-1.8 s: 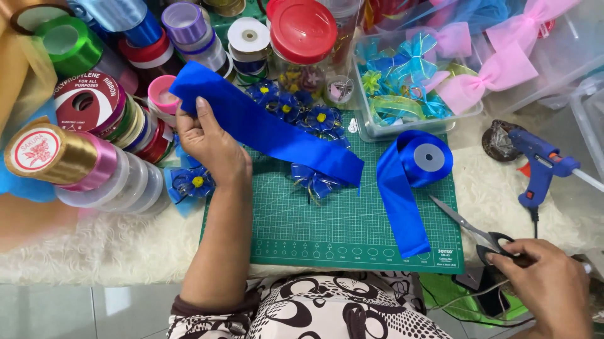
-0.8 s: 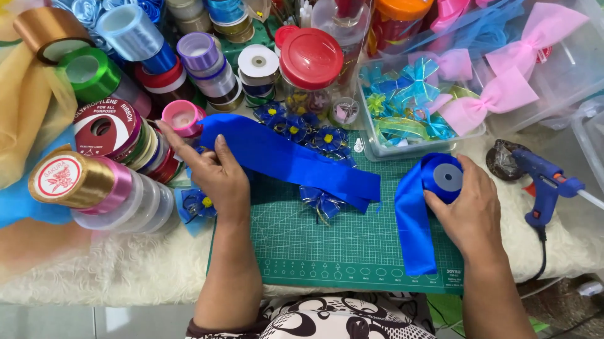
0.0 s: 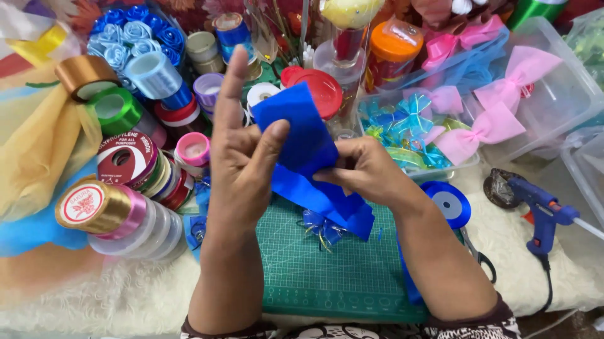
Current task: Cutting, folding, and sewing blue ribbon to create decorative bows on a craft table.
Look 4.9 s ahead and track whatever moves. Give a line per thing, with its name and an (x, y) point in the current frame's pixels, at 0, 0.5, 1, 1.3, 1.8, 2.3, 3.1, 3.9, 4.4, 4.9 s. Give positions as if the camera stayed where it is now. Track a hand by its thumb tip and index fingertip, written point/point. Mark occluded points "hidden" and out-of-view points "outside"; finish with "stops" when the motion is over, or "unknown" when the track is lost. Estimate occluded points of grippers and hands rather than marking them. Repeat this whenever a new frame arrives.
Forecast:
blue satin ribbon strip: (300, 132) (324, 152) (375, 169) (369, 168) (369, 167) (361, 167) (350, 130) (357, 144) stops
left hand: (284, 119)/(237, 56) (203, 145)/(167, 73) (367, 157)/(373, 150) (362, 154)/(367, 156) (364, 158)/(369, 128) (354, 160)/(353, 107) (345, 132)/(330, 82) (354, 139)/(316, 79) (346, 139)/(311, 82) (348, 139)/(315, 84)
right hand: (315, 178)/(313, 172) (420, 116)/(392, 92) (406, 131)/(376, 145) (416, 130)/(404, 92) (387, 126)/(391, 120) (385, 129)/(365, 136) (386, 133)/(377, 133) (377, 134)/(377, 134) (375, 138)/(378, 137) (376, 141)/(380, 139)

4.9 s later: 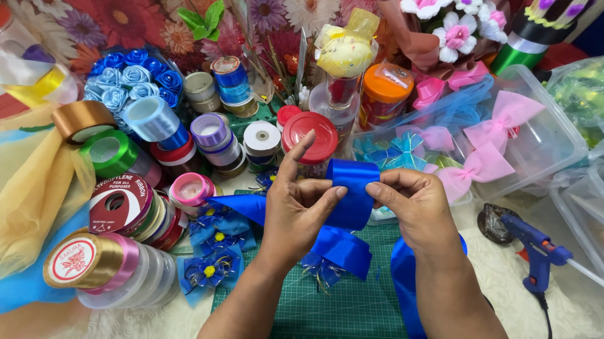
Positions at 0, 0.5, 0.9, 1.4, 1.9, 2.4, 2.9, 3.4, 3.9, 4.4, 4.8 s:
blue satin ribbon strip: (352, 192) (358, 197) (365, 196) (359, 190) (355, 182) (355, 181) (359, 181) (361, 180) (360, 185) stops
left hand: (342, 191)/(310, 136) (329, 168)/(317, 135) (355, 194)/(354, 158) (343, 174)/(358, 168) (355, 179)/(364, 166) (353, 175)/(363, 163) (361, 183)/(366, 164) (363, 188)/(363, 169) (352, 191)/(356, 173) (357, 190)/(363, 170) (361, 184)/(362, 168)
right hand: (369, 187)/(373, 185) (372, 187)/(377, 188) (384, 191)/(387, 193) (371, 179)/(377, 185) (370, 172)/(373, 179) (370, 171)/(373, 177) (373, 171)/(377, 171) (372, 169)/(375, 171) (371, 173)/(375, 181) (372, 177)/(377, 186) (369, 176)/(371, 186)

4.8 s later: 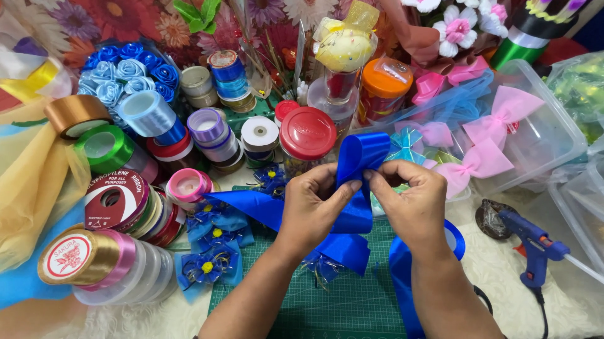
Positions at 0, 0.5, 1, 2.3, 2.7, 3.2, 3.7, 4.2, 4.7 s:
blue satin ribbon strip: (358, 181) (356, 179) (354, 180) (360, 174) (357, 173) (358, 172) (364, 169) (363, 170) (370, 173)
left hand: (360, 180)/(361, 164) (353, 174)/(359, 169) (357, 172)/(363, 167) (349, 172)/(339, 167) (341, 166)/(335, 167) (341, 170)/(326, 150) (350, 177)/(353, 165) (357, 178)/(337, 158) (365, 185)/(338, 169)
right hand: (368, 172)/(370, 182) (368, 170)/(371, 166) (370, 174)/(372, 175) (375, 166)/(377, 170) (374, 167)/(377, 169) (375, 169)/(379, 170) (373, 171)/(379, 179) (378, 170)/(383, 179) (381, 167)/(386, 171)

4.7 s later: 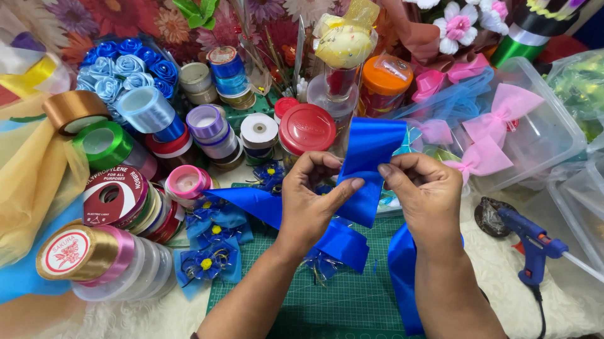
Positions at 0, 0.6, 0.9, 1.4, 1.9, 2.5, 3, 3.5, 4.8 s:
blue satin ribbon strip: (369, 170) (368, 169) (369, 173) (363, 182) (360, 184) (355, 176) (349, 179) (353, 184) (354, 181)
left hand: (364, 182)/(337, 166) (358, 182)/(333, 159) (363, 187)/(342, 177) (359, 188)/(350, 186) (359, 187)/(352, 187) (357, 189)/(350, 188) (352, 191)/(345, 185) (346, 186)/(343, 184) (356, 189)/(350, 183)
right hand: (381, 164)/(385, 168) (379, 164)/(384, 164) (379, 166)/(385, 166) (378, 179)/(384, 182) (376, 180)/(380, 183) (387, 180)/(377, 176) (373, 183)/(375, 186) (375, 185)/(376, 187) (362, 185)/(361, 186)

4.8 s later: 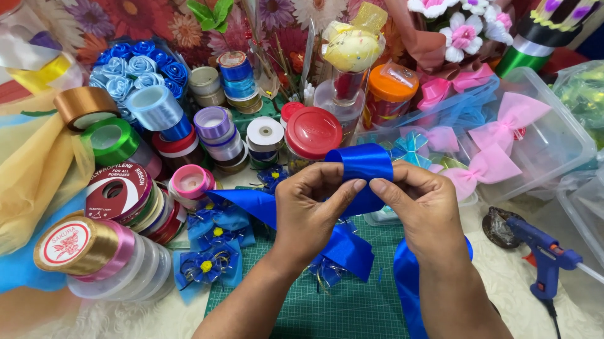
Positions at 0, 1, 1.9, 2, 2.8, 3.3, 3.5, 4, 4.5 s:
blue satin ribbon strip: (362, 175) (388, 176) (371, 179) (369, 179) (370, 177) (366, 177) (367, 179) (386, 178) (378, 173)
left hand: (364, 183)/(359, 176) (365, 182)/(362, 165) (376, 181)/(368, 169) (376, 181)/(367, 168) (377, 181)/(367, 170) (373, 178)/(366, 169) (375, 181)/(367, 165) (364, 178)/(353, 154) (370, 176)/(371, 162)
right hand: (371, 180)/(369, 181) (399, 172)/(397, 176) (379, 177)/(379, 178) (398, 172)/(395, 177) (381, 178)/(380, 185) (375, 176)/(373, 184) (378, 179)/(377, 185) (399, 175)/(399, 181) (386, 172)/(388, 183)

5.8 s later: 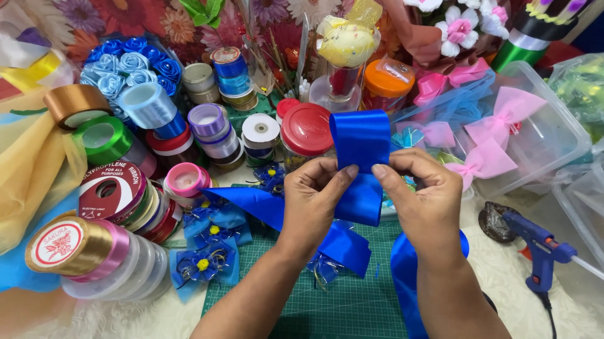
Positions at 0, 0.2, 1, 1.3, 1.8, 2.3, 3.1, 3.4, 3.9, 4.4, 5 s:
blue satin ribbon strip: (361, 168) (359, 166) (363, 170) (361, 169) (354, 168) (354, 168) (355, 167) (353, 169) (352, 172) (347, 173) (345, 171)
left hand: (359, 167)/(357, 170) (352, 168)/(351, 171) (363, 169)/(362, 171) (357, 169)/(356, 174) (349, 169)/(347, 175) (350, 170)/(348, 176) (348, 169)/(347, 175) (348, 171)/(346, 175) (359, 173)/(349, 171) (360, 170)/(345, 164) (357, 171)/(343, 165)
right hand: (378, 164)/(381, 170) (385, 161)/(386, 167) (384, 165)/(389, 171) (382, 167)/(387, 172) (374, 166)/(380, 166) (373, 170)/(377, 168) (373, 169)/(380, 162) (370, 170)/(382, 158) (366, 172)/(382, 160) stops

